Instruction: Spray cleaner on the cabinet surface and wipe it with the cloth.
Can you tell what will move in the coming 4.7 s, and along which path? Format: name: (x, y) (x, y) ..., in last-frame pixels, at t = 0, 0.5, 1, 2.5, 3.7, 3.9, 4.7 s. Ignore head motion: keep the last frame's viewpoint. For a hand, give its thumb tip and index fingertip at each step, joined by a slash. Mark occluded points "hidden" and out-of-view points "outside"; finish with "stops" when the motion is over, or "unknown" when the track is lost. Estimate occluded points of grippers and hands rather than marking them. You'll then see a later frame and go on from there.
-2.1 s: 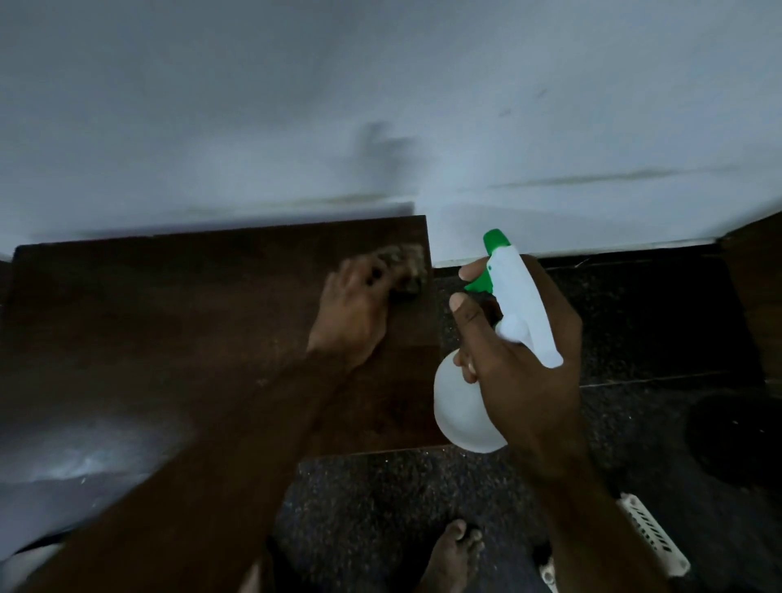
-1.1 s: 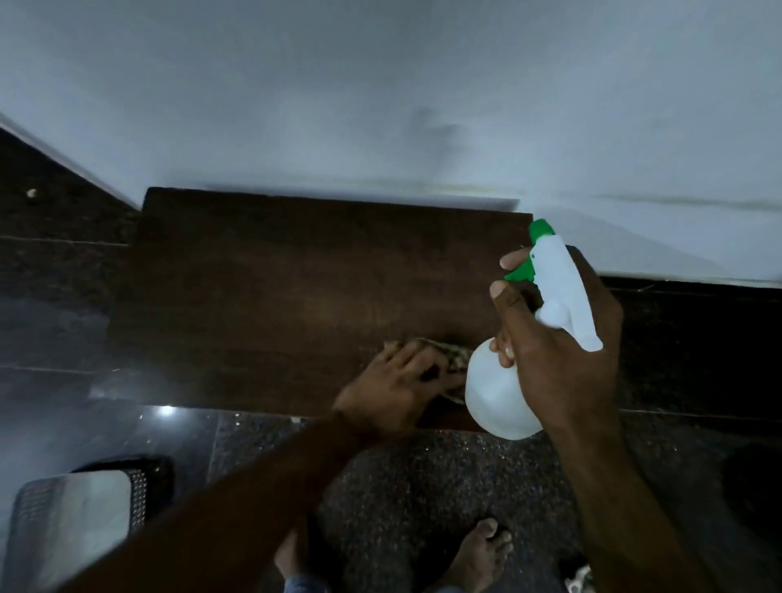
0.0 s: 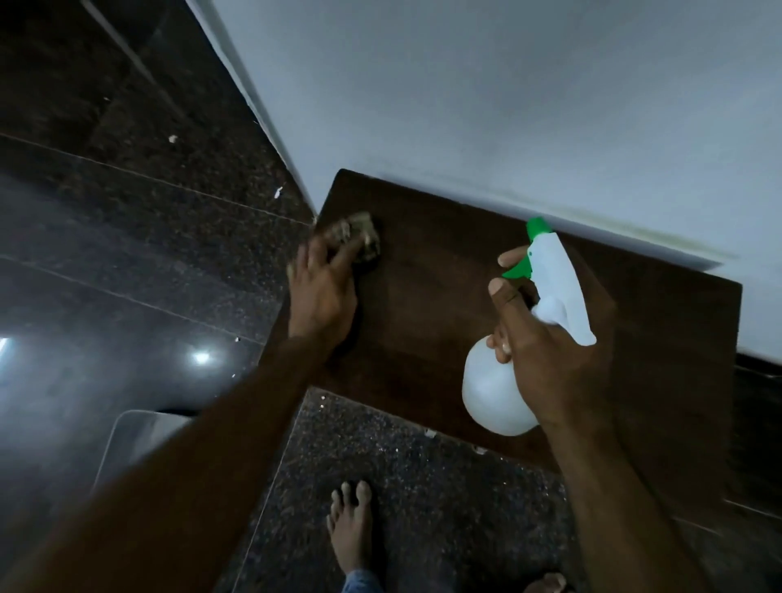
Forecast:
white spray bottle with green nozzle: (525, 333) (542, 342) (658, 393) outside outside outside outside
brown patterned cloth: (353, 238) (400, 308) (453, 386) (639, 469) (746, 372) (725, 321) (667, 298)
right hand: (498, 274)/(504, 292) (503, 280)/(508, 313) (656, 328)/(613, 332) outside outside outside outside

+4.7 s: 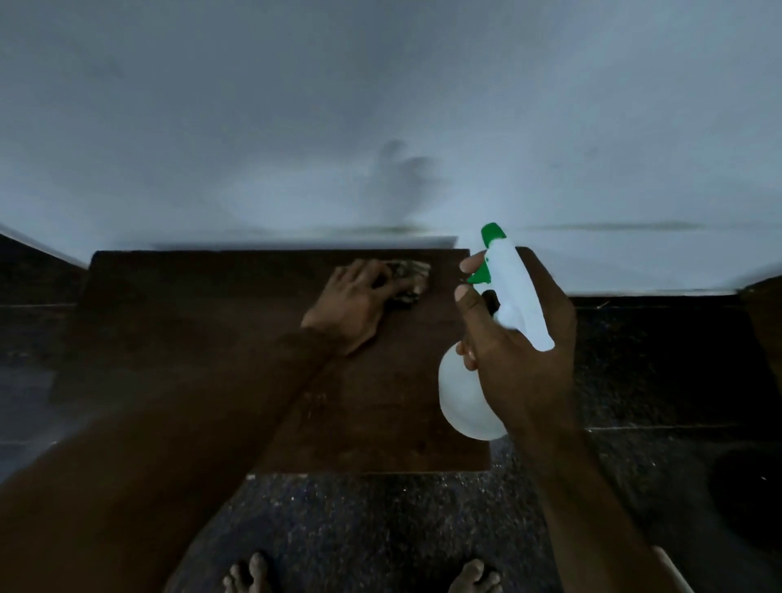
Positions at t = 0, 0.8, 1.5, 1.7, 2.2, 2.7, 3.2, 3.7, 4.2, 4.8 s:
white spray bottle with green nozzle: (495, 337) (272, 339) (130, 361) (105, 377) (229, 429) (413, 456) (524, 553) (447, 591) (407, 536) outside
brown patterned cloth: (404, 280) (185, 276) (99, 408) (93, 410) (215, 436) (345, 464) (450, 453) (486, 474) (438, 438) (266, 382)
left hand: (381, 305)/(409, 277) (162, 309)/(186, 272) (84, 449)/(106, 402) (102, 450)/(111, 402) unknown
right hand: (468, 286)/(470, 271) (250, 290)/(237, 267) (98, 302)/(95, 281) (79, 314)/(63, 295) (170, 393)/(209, 415) (360, 404)/(368, 408) (520, 495)/(530, 443) (453, 551)/(448, 550) (411, 508)/(409, 512) (424, 553)/(418, 576)

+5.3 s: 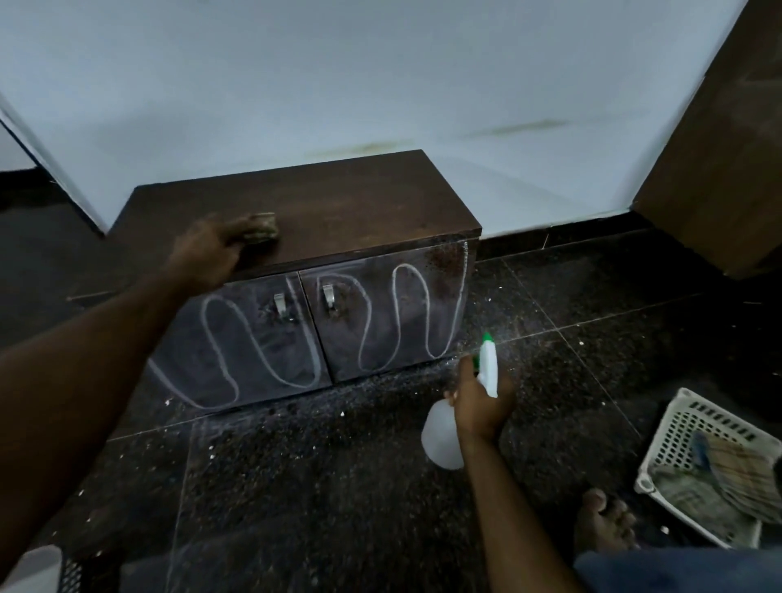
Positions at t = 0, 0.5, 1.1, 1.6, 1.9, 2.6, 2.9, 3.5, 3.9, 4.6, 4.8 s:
white spray bottle with green nozzle: (464, 406) (426, 421) (377, 427) (409, 479) (422, 465) (430, 439) (445, 443) (449, 403) (462, 408) (485, 393) (479, 398)
brown patterned cloth: (257, 229) (252, 231) (249, 229) (250, 230) (251, 231) (248, 229) (310, 228) (476, 259) (472, 287) (459, 314) (458, 336)
left hand: (238, 242)/(262, 220) (233, 245)/(250, 221) (232, 246)/(247, 223) (232, 245)/(246, 222) (232, 245)/(245, 223) (233, 246)/(248, 223) (293, 244)/(304, 225) (462, 274)/(474, 261) (462, 307)/(473, 297) (438, 325)/(436, 316) (433, 347)/(434, 340)
right hand: (466, 361)/(467, 373) (416, 368)/(416, 371) (363, 379)/(366, 391) (390, 431)/(395, 438) (407, 413)/(413, 429) (420, 390)/(427, 406) (442, 391)/(445, 403) (448, 354)/(452, 365) (459, 361)/(463, 373) (486, 351)/(482, 363) (478, 357)/(477, 369)

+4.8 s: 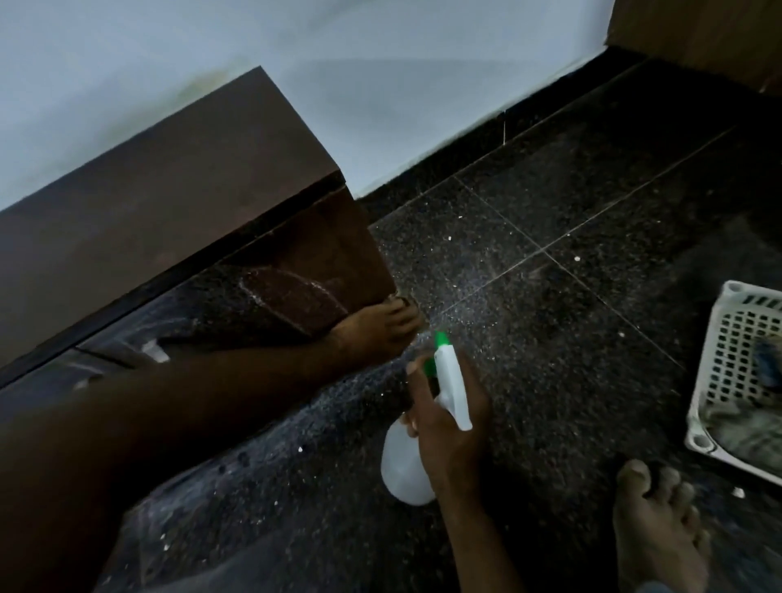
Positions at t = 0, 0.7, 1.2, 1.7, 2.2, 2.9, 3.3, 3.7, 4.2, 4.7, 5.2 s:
white spray bottle with green nozzle: (429, 424) (411, 438) (428, 437) (404, 446) (388, 440) (393, 448) (357, 461) (383, 454) (338, 461) (319, 476) (282, 505)
brown patterned cloth: (407, 312) (310, 264) (396, 328) (279, 274) (271, 294) (358, 339) (230, 298) (346, 356) (238, 315) (139, 339) (132, 363)
left hand: (377, 339)/(379, 328) (295, 295)/(310, 273) (372, 359)/(367, 346) (266, 305)/(278, 290) (256, 334)/(272, 313) (339, 374)/(333, 367) (219, 333)/(236, 315) (322, 389)/(321, 385) (233, 350)/(241, 345) (150, 369)/(154, 334) (148, 394)/(133, 370)
right hand: (409, 367)/(422, 373) (393, 372)/(408, 373) (408, 379)/(420, 390) (382, 385)/(393, 401) (367, 372)/(377, 388) (370, 383)/(383, 406) (333, 392)/(342, 411) (362, 397)/(368, 404) (312, 388)/(319, 414) (287, 397)/(283, 396) (239, 422)/(235, 420)

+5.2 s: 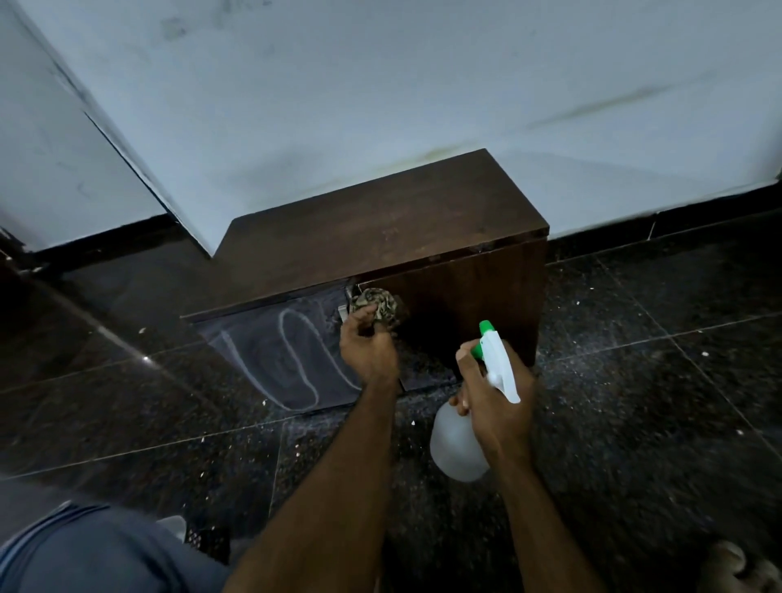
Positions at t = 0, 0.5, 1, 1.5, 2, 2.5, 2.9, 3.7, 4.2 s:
white spray bottle with green nozzle: (477, 405) (474, 401) (472, 397) (487, 390) (498, 397) (501, 404) (503, 395) (503, 402) (561, 402)
brown patterned cloth: (375, 306) (380, 338) (397, 298) (399, 342) (421, 354) (448, 386) (414, 360) (463, 368) (492, 373)
left hand: (376, 328)/(375, 310) (389, 354)/(386, 341) (394, 323)/(395, 304) (414, 350)/(409, 346) (421, 353)/(416, 349) (443, 381)/(438, 387) (412, 368)/(406, 359) unknown
right hand: (462, 350)/(465, 347) (460, 346)/(464, 342) (456, 346)/(460, 338) (470, 343)/(473, 337) (484, 352)/(485, 347) (486, 365)/(487, 363) (488, 355)/(487, 354) (487, 362)/(488, 360) (549, 359)/(551, 362)

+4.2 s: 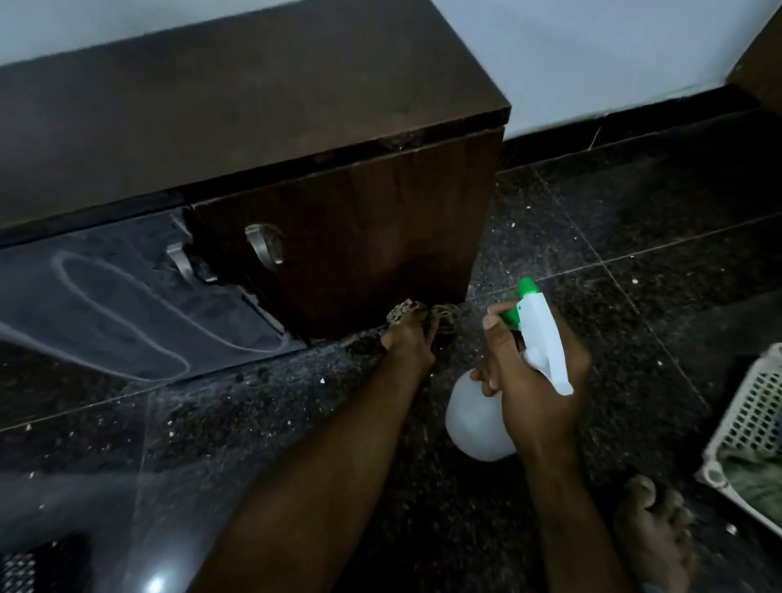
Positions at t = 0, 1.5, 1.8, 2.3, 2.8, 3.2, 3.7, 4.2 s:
white spray bottle with green nozzle: (508, 378) (464, 388) (458, 381) (439, 389) (444, 383) (479, 389) (589, 382) (593, 385)
brown patterned cloth: (417, 317) (328, 263) (224, 226) (256, 259) (308, 314) (329, 341) (456, 254) (382, 151)
left hand: (424, 314)/(421, 316) (286, 258)/(291, 268) (216, 230)/(215, 232) (262, 261)/(233, 250) (314, 328)/(300, 318) (357, 320)/(340, 327) (447, 258)/(444, 251) (375, 193)/(375, 157)
right hand: (496, 318)/(498, 322) (439, 305)/(438, 300) (434, 302)/(433, 296) (413, 311)/(413, 306) (418, 313)/(415, 311) (458, 324)/(458, 322) (573, 300)/(572, 298) (573, 289)/(570, 283)

